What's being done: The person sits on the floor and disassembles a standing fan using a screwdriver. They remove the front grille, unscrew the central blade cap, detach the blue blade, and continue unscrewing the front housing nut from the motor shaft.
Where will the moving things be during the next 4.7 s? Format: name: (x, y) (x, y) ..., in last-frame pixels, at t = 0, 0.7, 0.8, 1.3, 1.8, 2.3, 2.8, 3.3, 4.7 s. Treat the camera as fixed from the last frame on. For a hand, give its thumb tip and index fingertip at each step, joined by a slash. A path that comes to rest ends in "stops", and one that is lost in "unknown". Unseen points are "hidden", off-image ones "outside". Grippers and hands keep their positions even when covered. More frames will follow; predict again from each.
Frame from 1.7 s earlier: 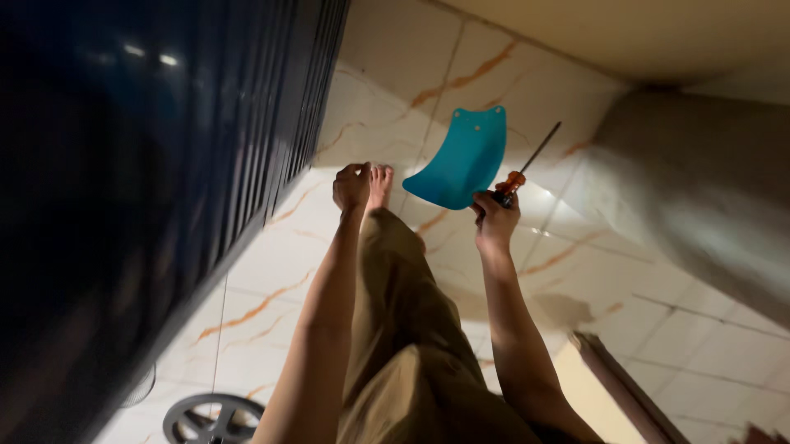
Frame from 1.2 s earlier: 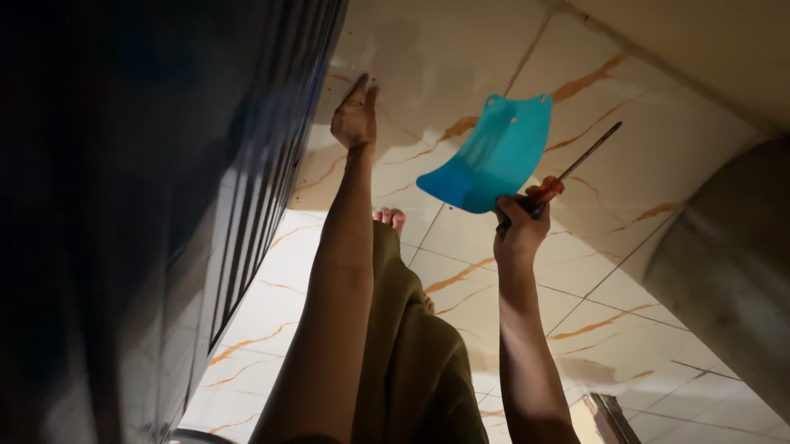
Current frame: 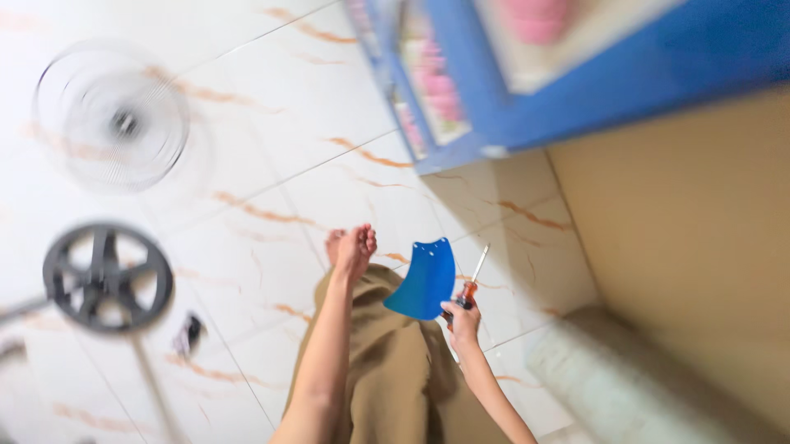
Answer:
orange-handled screwdriver: (470, 286) (273, 162) (267, 157) (265, 121) (266, 115) (267, 117) (239, 141) (68, 224) outside
blue fan blade: (423, 282) (234, 176) (231, 173) (238, 134) (242, 122) stops
small metal screws: hidden hidden hidden hidden hidden (194, 126) (159, 125) hidden hidden
left hand: (364, 212)/(371, 213) (196, 223)/(206, 216) (191, 222)/(199, 211) (203, 174)/(209, 172) (218, 132)/(216, 125) (212, 135)/(209, 126) (168, 203)/(164, 196) (62, 303)/(55, 297) outside
right hand: (440, 295)/(455, 282) (257, 176)/(267, 163) (254, 173)/(262, 161) (256, 137)/(261, 126) (262, 127)/(264, 111) (260, 128)/(265, 114) (231, 159)/(235, 142) (74, 232)/(79, 231) outside

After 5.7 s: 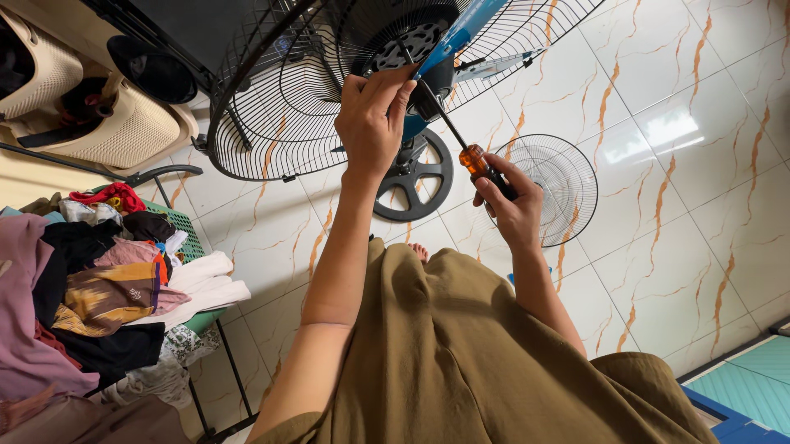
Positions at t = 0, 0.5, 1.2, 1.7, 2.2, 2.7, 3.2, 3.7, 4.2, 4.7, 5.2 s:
orange-handled screwdriver: (472, 157) (479, 152) (480, 173) (478, 182) (471, 192) (481, 193) (477, 190) (475, 192) (476, 190) (473, 187) (475, 184)
fan rotor with black hub and blue blades: (427, 86) (432, 81) (439, 112) (436, 123) (441, 117) (442, 119) (441, 121) (444, 120) (443, 118) stops
left hand: (414, 80)/(412, 69) (421, 79)/(417, 68) (409, 103)/(418, 85) (412, 120)/(413, 99) (412, 118)/(412, 98) (416, 110)/(416, 94) (413, 111)/(414, 90) (416, 110)/(415, 91) (416, 105)/(416, 90) (416, 107)/(411, 91) (417, 104)/(423, 94)
right hand: (479, 180)/(484, 156) (480, 178)/(495, 147) (507, 193)/(487, 177) (474, 218)/(491, 185) (483, 229)/(484, 194) (501, 230)/(500, 196) (474, 226)/(495, 189) (504, 217)/(490, 188) (511, 208)/(485, 194) (470, 221)/(492, 184) (477, 224)/(501, 183)

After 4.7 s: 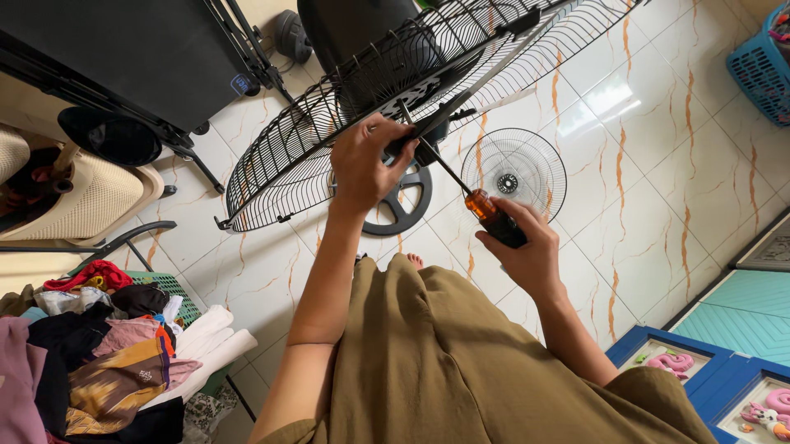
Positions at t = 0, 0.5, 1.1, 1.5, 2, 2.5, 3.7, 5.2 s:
orange-handled screwdriver: (478, 202) (479, 200) (481, 201) (496, 156) (463, 125) (475, 121) (524, 91) (471, 187)
fan rotor with black hub and blue blades: (427, 137) (425, 135) (422, 132) (421, 131) (423, 124) (416, 137) (405, 126) (418, 128)
left hand: (413, 140)/(408, 127) (415, 137)/(423, 130) (406, 140)/(409, 136) (410, 143)/(408, 143) (404, 146)/(410, 145) (394, 158)/(394, 155) (387, 137)/(417, 132) (417, 129)/(414, 105)
right hand: (480, 233)/(496, 198) (487, 236)/(506, 196) (493, 231)/(503, 201) (447, 182)/(468, 166) (417, 151)/(435, 136) (433, 138)/(457, 120) (464, 98)/(505, 66) (472, 212)/(484, 186)

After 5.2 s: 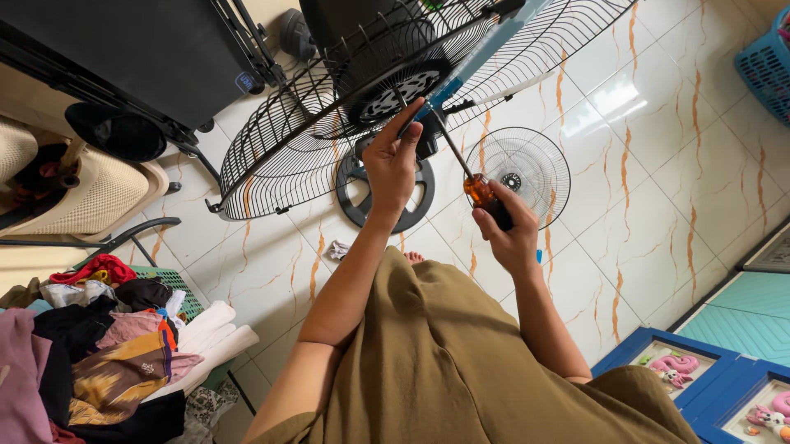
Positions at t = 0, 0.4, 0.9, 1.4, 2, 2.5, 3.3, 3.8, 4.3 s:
orange-handled screwdriver: (476, 186) (475, 187) (479, 186) (493, 192) (487, 194) (480, 197) (494, 199) stops
left hand: (422, 127)/(419, 103) (418, 130)/(418, 107) (417, 131)/(415, 108) (423, 134)/(421, 112) (415, 132)/(416, 116) (411, 134)/(413, 124) (417, 135)/(420, 118) stops
right hand: (476, 211)/(489, 185) (474, 211)/(490, 184) (474, 212)/(495, 181) (539, 210)/(498, 209) (511, 225)/(513, 188) (488, 237)/(507, 193) (504, 242)/(512, 199) (493, 239)/(505, 197) (533, 217)/(501, 195)

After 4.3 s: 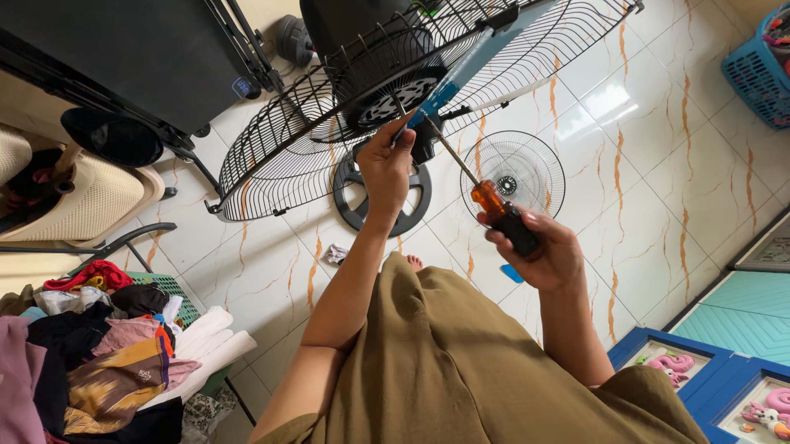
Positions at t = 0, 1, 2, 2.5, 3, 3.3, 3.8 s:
orange-handled screwdriver: (484, 194) (482, 196) (486, 192) (530, 184) (480, 104) stops
left hand: (413, 133)/(414, 117) (410, 139)/(412, 126) (421, 131)/(418, 121) (410, 129)/(407, 122) (410, 131)/(410, 124) (409, 132)/(410, 127) (412, 154)/(419, 169)
right hand: (525, 215)/(493, 194) (498, 234)/(502, 200) (490, 223)/(512, 198) (470, 189)/(493, 181) (423, 123)/(439, 130) (421, 126)/(438, 127) (424, 126)/(447, 117)

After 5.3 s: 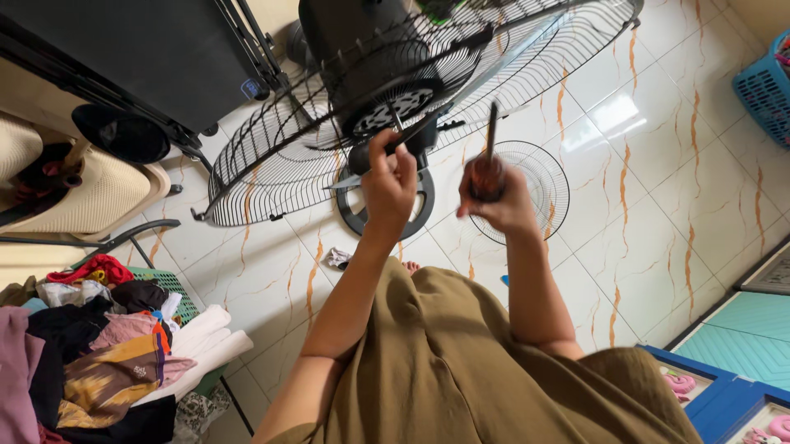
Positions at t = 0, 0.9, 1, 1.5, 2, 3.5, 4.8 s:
orange-handled screwdriver: (489, 166) (481, 195) (480, 195) (482, 195) (488, 192) (474, 192) (475, 203)
left hand: (407, 147)/(396, 135) (392, 153)/(389, 143) (392, 153)/(389, 144) (392, 154)/(389, 144) (393, 152)/(390, 142) (391, 149)/(389, 141) (394, 159)/(391, 151)
right hand: (454, 207)/(470, 178) (480, 224)/(493, 191) (480, 224)/(493, 191) (481, 224)/(494, 192) (481, 220)/(508, 199) (497, 211)/(483, 190) (480, 235)/(489, 207)

